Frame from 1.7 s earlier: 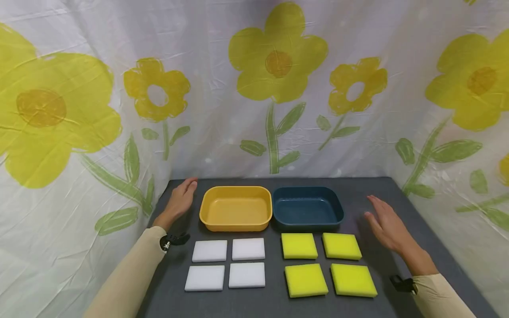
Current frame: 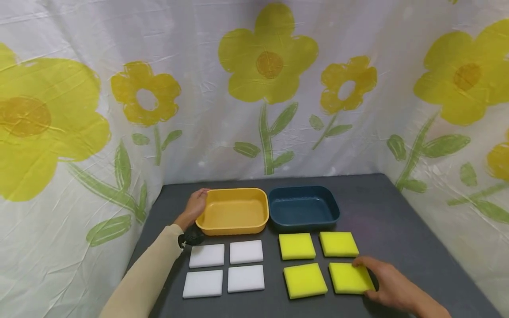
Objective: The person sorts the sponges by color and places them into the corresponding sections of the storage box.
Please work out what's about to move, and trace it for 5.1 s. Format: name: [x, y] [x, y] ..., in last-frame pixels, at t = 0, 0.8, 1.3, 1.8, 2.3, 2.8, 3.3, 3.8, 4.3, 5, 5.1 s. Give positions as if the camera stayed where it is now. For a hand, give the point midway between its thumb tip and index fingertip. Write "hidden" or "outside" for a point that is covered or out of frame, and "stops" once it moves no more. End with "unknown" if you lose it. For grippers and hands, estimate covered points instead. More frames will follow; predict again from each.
yellow sponge: [351, 278] [345, 241] [325, 210] [294, 193] [265, 193] [246, 199] [233, 206] [224, 209] [219, 212] stops
right hand: [350, 280] [346, 242] [326, 212] [295, 194] [265, 194] [246, 199] [233, 204] [224, 208] [220, 211] stops

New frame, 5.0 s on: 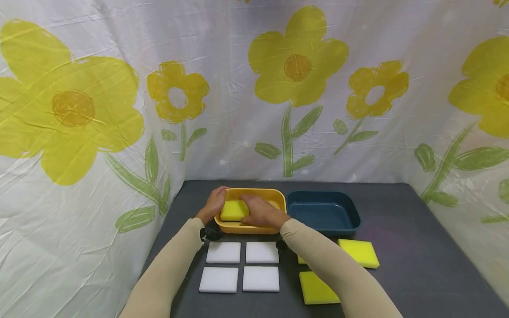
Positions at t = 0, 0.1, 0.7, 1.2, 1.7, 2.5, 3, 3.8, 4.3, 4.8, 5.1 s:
right hand: [236, 209] [237, 206] [257, 188] [280, 176] [298, 174] [336, 190] [355, 202] [356, 234] [356, 253] [357, 254] [360, 256]

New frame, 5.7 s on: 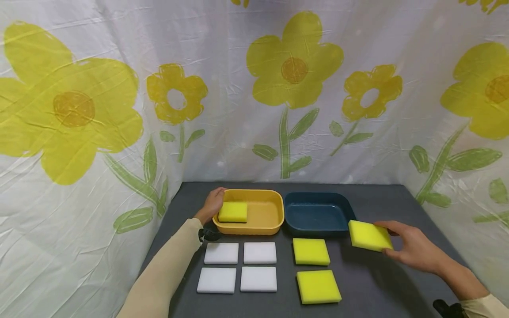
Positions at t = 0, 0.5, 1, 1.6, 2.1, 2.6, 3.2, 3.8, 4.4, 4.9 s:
yellow sponge: [370, 236] [344, 212] [322, 202] [289, 202] [271, 205] [260, 207] [248, 204] [236, 206] stops
right hand: [369, 238] [346, 214] [322, 204] [291, 203] [273, 205] [261, 206] [250, 203] [238, 205] [235, 204] [234, 205]

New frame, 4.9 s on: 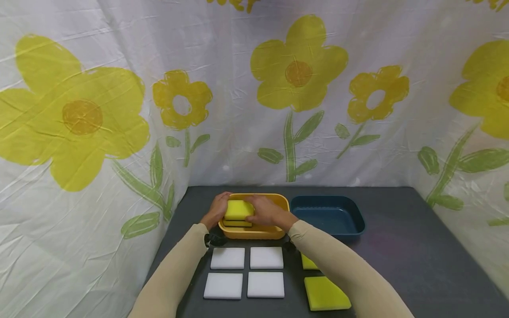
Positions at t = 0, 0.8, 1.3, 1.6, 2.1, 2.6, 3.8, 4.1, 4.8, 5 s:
right hand: [240, 208] [263, 202] [279, 206] [286, 207] [297, 214] [312, 222] [329, 277] [329, 286] stops

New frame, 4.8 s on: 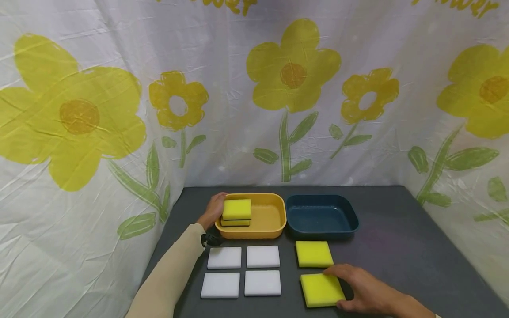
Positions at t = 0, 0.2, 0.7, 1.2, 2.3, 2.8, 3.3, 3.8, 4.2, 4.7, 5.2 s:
yellow sponge: [323, 290] [324, 289] [322, 259] [316, 232] [293, 207] [280, 205] [273, 208] [270, 209] [266, 212] stops
right hand: [321, 287] [323, 285] [323, 258] [319, 232] [295, 207] [281, 204] [274, 206] [270, 206] [267, 210] [265, 214] [265, 214]

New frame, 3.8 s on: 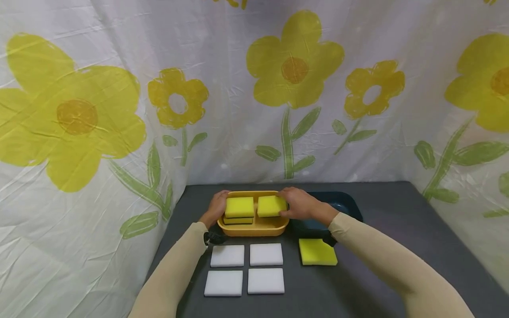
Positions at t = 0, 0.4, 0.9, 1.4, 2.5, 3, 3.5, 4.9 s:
right hand: [273, 204] [269, 208] [268, 212] [267, 212] [300, 221] [311, 230] [316, 239] [317, 250]

